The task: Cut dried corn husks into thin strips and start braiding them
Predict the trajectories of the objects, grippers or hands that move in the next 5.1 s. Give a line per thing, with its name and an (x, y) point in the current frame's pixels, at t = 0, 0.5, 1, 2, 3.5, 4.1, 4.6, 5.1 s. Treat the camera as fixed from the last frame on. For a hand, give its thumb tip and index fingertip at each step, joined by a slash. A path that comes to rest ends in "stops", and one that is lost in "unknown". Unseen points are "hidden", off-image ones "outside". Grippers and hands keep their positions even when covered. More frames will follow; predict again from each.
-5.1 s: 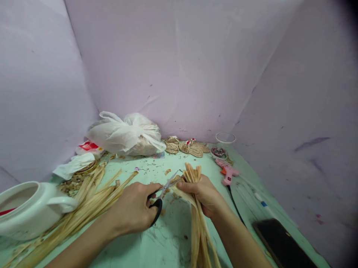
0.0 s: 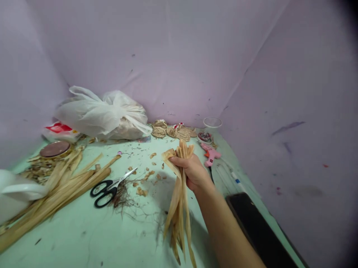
black-handled scissors: (112, 188) (112, 188) (112, 188) (100, 158) (107, 157) (125, 154) (131, 173) (137, 176)
bundle of dried corn husks: (181, 190) (180, 188) (182, 188) (178, 186) (189, 177) (151, 203) (181, 188) (178, 188)
white cloth wipe: hidden (69, 114) (12, 136) (14, 152) stops
dried corn husk: hidden hidden hidden hidden (79, 191) (140, 176) (172, 174) (167, 179)
right hand: (169, 159)/(172, 155) (169, 159)/(172, 155) (170, 158)/(174, 154) (165, 162)/(171, 159) (185, 148)/(193, 146) (136, 180)/(142, 171) (167, 162)/(170, 161) (160, 171)/(165, 166)

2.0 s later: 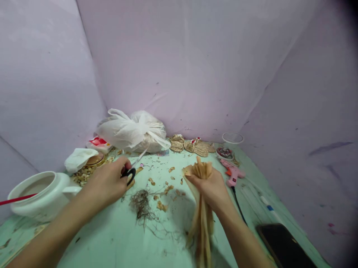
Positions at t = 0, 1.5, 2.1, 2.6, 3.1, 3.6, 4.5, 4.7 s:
black-handled scissors: (132, 168) (136, 167) (156, 166) (159, 184) (164, 187) (164, 187) (161, 185) (150, 167)
bundle of dried corn husks: (201, 203) (213, 195) (177, 215) (205, 205) (203, 204) (207, 205) stops
dried corn husk: hidden (113, 195) (167, 188) (195, 189) (191, 193) (193, 190) (190, 188) (191, 186)
left hand: (127, 176)/(128, 173) (134, 173)/(138, 166) (165, 173)/(156, 160) (158, 194)/(165, 189) (159, 198)/(156, 199) (165, 197)/(168, 196) (158, 194)/(165, 185) (154, 176)/(154, 166)
right hand: (187, 176)/(193, 174) (208, 165)/(216, 162) (165, 191)/(167, 183) (190, 176)/(192, 176) (184, 185)/(188, 180) (188, 184)/(190, 179) stops

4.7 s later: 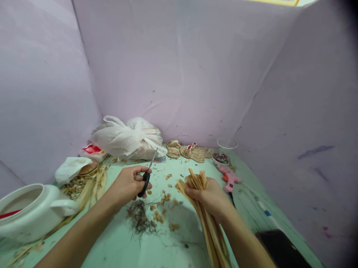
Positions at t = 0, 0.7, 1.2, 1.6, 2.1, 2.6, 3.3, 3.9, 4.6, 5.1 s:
black-handled scissors: (147, 176) (134, 181) (160, 188) (158, 187) (162, 197) (138, 172) (127, 168) (146, 177) (157, 200) (155, 203)
bundle of dried corn husks: (208, 214) (205, 217) (184, 221) (203, 217) (206, 221) (200, 220) (196, 217) (185, 220) (209, 213) (208, 210)
long narrow corn husk: hidden (99, 186) (159, 223) (198, 215) (226, 220) (212, 223) hidden hidden hidden hidden
wide dried corn husk: hidden hidden hidden hidden hidden hidden (123, 208) (172, 218) (196, 198) (196, 198)
left hand: (151, 185)/(151, 174) (127, 188)/(131, 181) (170, 200)/(164, 183) (164, 197)/(163, 188) (164, 212)/(172, 204) (136, 183)/(141, 177) (135, 176)/(136, 166) (158, 178)/(150, 170) (158, 220)/(164, 207) (153, 225)/(159, 216)
right hand: (185, 192)/(189, 190) (188, 184)/(193, 179) (173, 187)/(177, 185) (185, 183)/(187, 180) (186, 187)/(186, 188) (186, 182)/(186, 182) (179, 191)/(181, 185) (175, 194)/(172, 185) (194, 188)/(199, 183) (196, 186)/(202, 183)

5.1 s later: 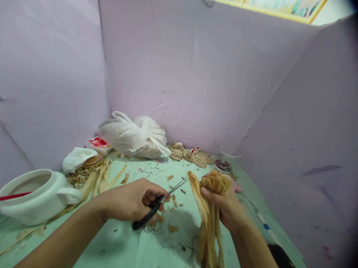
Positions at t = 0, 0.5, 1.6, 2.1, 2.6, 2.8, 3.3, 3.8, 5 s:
black-handled scissors: (160, 201) hidden (163, 205) (129, 163) (122, 169) (147, 175) (161, 183) (167, 200) (114, 167)
bundle of dried corn husks: (211, 214) (202, 214) (199, 219) (206, 216) (207, 218) (192, 222) (200, 222) (207, 224) (204, 215)
wide dried corn husk: (200, 201) (189, 208) (190, 220) hidden hidden hidden hidden hidden hidden
thin corn husk strip: hidden hidden hidden hidden (100, 200) (136, 203) (201, 225) (218, 231) hidden
right hand: (202, 189)/(206, 188) (185, 198)/(196, 202) (182, 203)/(192, 203) (188, 192)/(191, 187) (193, 190)/(195, 184) (183, 187)/(185, 186) (186, 186)/(187, 187) (190, 189)/(191, 188) (193, 188)/(197, 184)

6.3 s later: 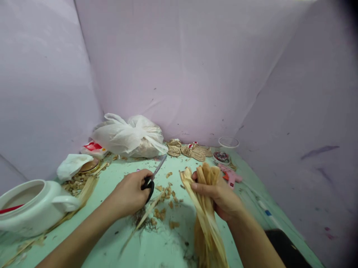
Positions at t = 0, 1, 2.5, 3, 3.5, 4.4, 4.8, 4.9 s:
black-handled scissors: (151, 180) (159, 203) (159, 197) (157, 201) (157, 190) (156, 192) (154, 196) (153, 198)
bundle of dried corn husks: (207, 212) (205, 212) (211, 217) (219, 216) (205, 219) (195, 216) (196, 219) (198, 219)
pale dried corn husk: (195, 199) (194, 206) (203, 214) (217, 211) hidden hidden hidden hidden
short thin corn husk strip: (143, 218) (143, 218) (143, 218) (137, 224) (132, 230) (186, 198) hidden hidden
left hand: (152, 192)/(155, 185) (153, 224)/(168, 210) (157, 208)/(168, 196) (150, 209)/(156, 202) (154, 200)/(158, 192) (155, 207)/(159, 202) unknown
right hand: (193, 185)/(196, 178) (187, 196)/(187, 193) (186, 196)/(194, 196) (205, 179)/(204, 176) (188, 182)/(190, 176) (181, 184)/(185, 182) (179, 193)/(189, 196) (179, 193)/(190, 196)

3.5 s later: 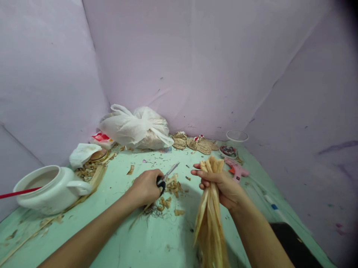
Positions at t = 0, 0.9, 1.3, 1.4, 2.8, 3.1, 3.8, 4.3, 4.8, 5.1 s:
black-handled scissors: (163, 180) (163, 181) (161, 185) (160, 186) (150, 190) (174, 195) (129, 157) (137, 159) (146, 161) (163, 173)
bundle of dried corn husks: (211, 208) (201, 205) (203, 207) (204, 207) (220, 186) (230, 171) (241, 172) (235, 192) (211, 208) (195, 213)
short thin corn husk strip: (140, 214) (193, 187) hidden hidden (200, 170) (220, 157) (230, 160) (234, 185) hidden hidden
flat dried corn husk: (96, 179) (96, 179) (96, 179) (96, 179) (96, 179) (96, 179) hidden hidden (153, 184) (176, 187)
left hand: (160, 189)/(164, 182) (162, 194)/(166, 190) unknown
right hand: (195, 173)/(196, 168) (188, 174)/(192, 173) (186, 183)/(196, 186) (186, 183)/(196, 186) (219, 158)/(229, 159) (242, 154)/(251, 161) (253, 158)/(260, 159) (230, 159)/(224, 147) (198, 174)/(201, 175) (175, 190)/(174, 183)

